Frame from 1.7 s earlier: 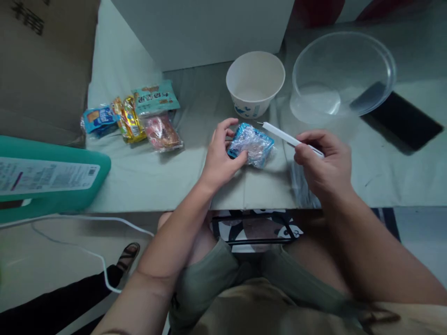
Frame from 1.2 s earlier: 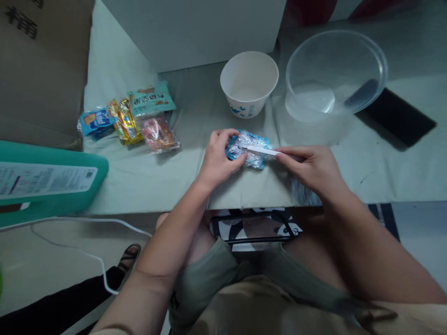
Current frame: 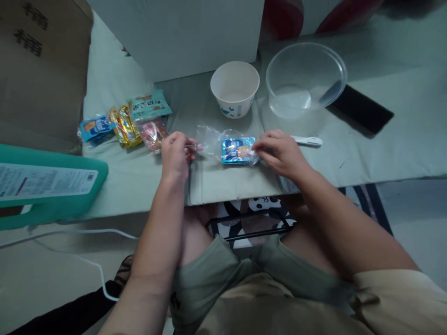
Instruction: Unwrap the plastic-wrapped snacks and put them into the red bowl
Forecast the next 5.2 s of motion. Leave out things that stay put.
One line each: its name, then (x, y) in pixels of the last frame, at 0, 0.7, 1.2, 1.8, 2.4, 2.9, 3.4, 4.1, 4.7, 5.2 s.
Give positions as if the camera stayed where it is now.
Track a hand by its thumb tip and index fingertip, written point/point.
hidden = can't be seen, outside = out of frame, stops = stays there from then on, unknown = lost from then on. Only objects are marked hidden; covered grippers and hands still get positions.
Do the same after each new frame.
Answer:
blue snack packets: (238, 151) (237, 146) (242, 152) (240, 150) (250, 149) (308, 102) (294, 95) stops
clear plastic wrap: (222, 146) (233, 147) (232, 159) (238, 176) (229, 162) (241, 162) (243, 168) (231, 163) (237, 166) (231, 142)
left hand: (190, 138)/(186, 142) (211, 143)/(210, 143) (217, 183)/(215, 190) (216, 162)/(207, 145) (202, 139)/(196, 159) (201, 137)/(210, 138) (201, 151)/(197, 162) (182, 130)/(181, 139) (189, 134)/(188, 128) (186, 128)/(180, 132)
right hand: (256, 150)/(250, 152) (264, 147)/(256, 146) (264, 174)/(253, 169) (265, 160)/(254, 144) (250, 163)/(238, 141) (299, 114)/(296, 109) (270, 131)/(293, 86) (267, 141)/(271, 138) (274, 124)/(280, 129) (283, 133)/(290, 113)

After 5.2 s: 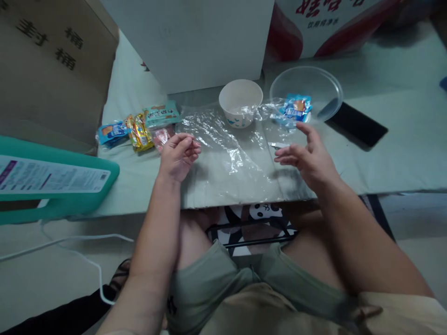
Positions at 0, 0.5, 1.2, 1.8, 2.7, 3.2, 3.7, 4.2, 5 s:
clear plastic wrap: (236, 149) (240, 148) (240, 154) (243, 164) (241, 143) (246, 159) (243, 163) (241, 160) (254, 156)
left hand: (196, 135)/(190, 139) (194, 141)/(179, 130) (183, 143)/(186, 147) (197, 132)/(192, 141) (211, 141)/(237, 143) (227, 155)/(230, 160) (231, 163)/(223, 144) (227, 154)/(228, 151) (256, 152)/(252, 142)
right hand: (284, 143)/(291, 125) (297, 141)/(298, 139) (294, 147)/(293, 158) (289, 143)/(291, 137) (248, 157)/(256, 158) (269, 157)/(266, 162) (255, 159)/(262, 134) (264, 156)/(262, 154) (260, 150)/(253, 146)

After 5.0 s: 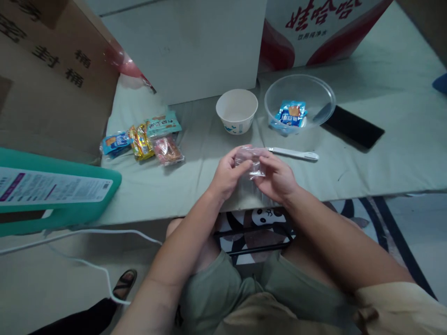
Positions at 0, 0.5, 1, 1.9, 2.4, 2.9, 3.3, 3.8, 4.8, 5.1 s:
white utility knife: (293, 154) (293, 154) (293, 154) (293, 154) (288, 152) (296, 138) (272, 148) (277, 160) (307, 153) (307, 153)
clear plastic wrap: (252, 162) (224, 99) (231, 105) (240, 116) stops
black smartphone: (350, 127) (350, 127) (352, 121) (359, 111) (368, 121) stops
pink snack packets: (168, 150) (168, 150) (168, 150) (165, 145) (194, 150) (243, 150) (236, 150) (242, 159) (245, 164) (248, 163)
clear plastic wrap: (168, 151) (168, 151) (168, 151) (165, 145) (195, 149) (243, 150) (235, 149) (241, 158) (237, 163) (247, 163)
left hand: (253, 157)/(250, 148) (224, 106)/(222, 105) (245, 103)/(251, 98) (177, 147)/(167, 141) (193, 157)/(184, 146) (236, 153)/(240, 157) (239, 155)/(222, 139) (239, 163)/(229, 145) (200, 160)/(200, 160) (216, 160)/(214, 150)
right hand: (256, 156)/(251, 152) (288, 131)/(280, 134) (344, 127)/(362, 105) (333, 121)/(368, 96) (291, 157)/(288, 147) (291, 146)/(288, 147) (275, 152)/(265, 153) (281, 163)/(275, 165) (284, 167)/(274, 171) (292, 161)/(279, 151)

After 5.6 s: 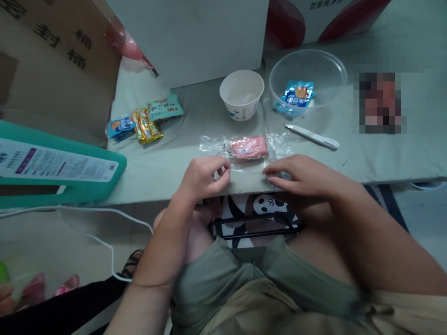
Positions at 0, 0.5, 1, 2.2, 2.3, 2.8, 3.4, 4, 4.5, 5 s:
pink snack packets: (249, 147) (252, 156) (246, 159) (300, 86) (307, 77) (296, 87) stops
clear plastic wrap: (246, 153) (250, 169) (238, 162) (252, 162) (253, 161) (240, 167) (243, 153) (236, 151) (239, 146) (242, 151)
left hand: (227, 171)/(229, 175) (240, 169)/(238, 151) (226, 134)/(223, 143) (215, 130)/(216, 138) (216, 129)/(217, 138) (214, 131)/(211, 138) (212, 140)/(207, 128) (202, 125)/(199, 124) (195, 128)/(191, 130) (204, 132)/(203, 132)
right hand: (271, 176)/(265, 179) (278, 155)/(270, 146) (242, 163)/(234, 146) unknown

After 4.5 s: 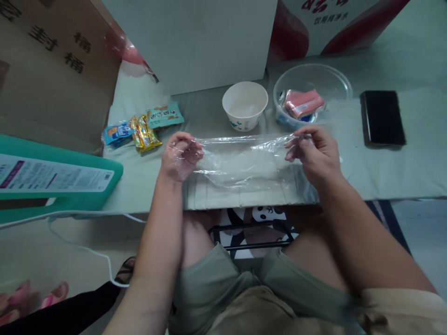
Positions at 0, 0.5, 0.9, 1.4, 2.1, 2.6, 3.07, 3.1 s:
clear plastic wrap: (243, 159) (245, 163) (239, 184) (244, 161) (250, 175) (246, 160) (249, 155) (249, 155)
left hand: (197, 139)/(193, 141) (207, 143)/(205, 143) (209, 165)/(217, 142) (208, 134)/(231, 134) (228, 159)/(233, 165) (235, 153)/(225, 132) (229, 149)/(228, 147) (228, 148)/(227, 146)
right hand: (292, 135)/(292, 138) (284, 144)/(290, 139) (289, 153)/(290, 140) (251, 166)/(252, 166) (271, 160)/(262, 167) (255, 160)/(260, 158) (265, 149)/(267, 144) (265, 150)/(267, 144)

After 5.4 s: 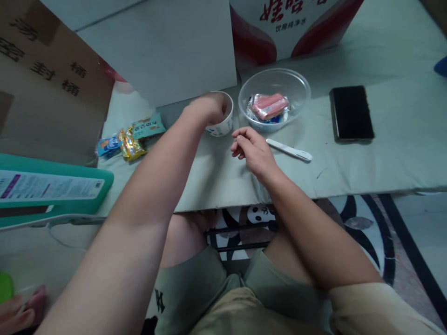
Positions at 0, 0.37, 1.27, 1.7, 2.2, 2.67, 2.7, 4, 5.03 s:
white utility knife: (288, 150) (288, 150) (288, 150) (278, 149) (280, 150) (251, 150) (249, 151) (238, 147) (225, 150)
plastic-wrapped gold snack packets: (131, 143) (131, 143) (159, 157) (179, 168) (194, 157) (196, 150) (196, 149) (212, 159) (205, 145)
left hand: (220, 117)/(220, 110) (184, 132)/(177, 134) unknown
right hand: (235, 136)/(234, 138) (218, 144)/(218, 147) (202, 158)/(202, 161) (261, 154)/(260, 149) (266, 155)/(265, 149) (241, 156)/(240, 157) (239, 156)/(238, 158) (229, 147)/(227, 152) (219, 158)/(217, 161)

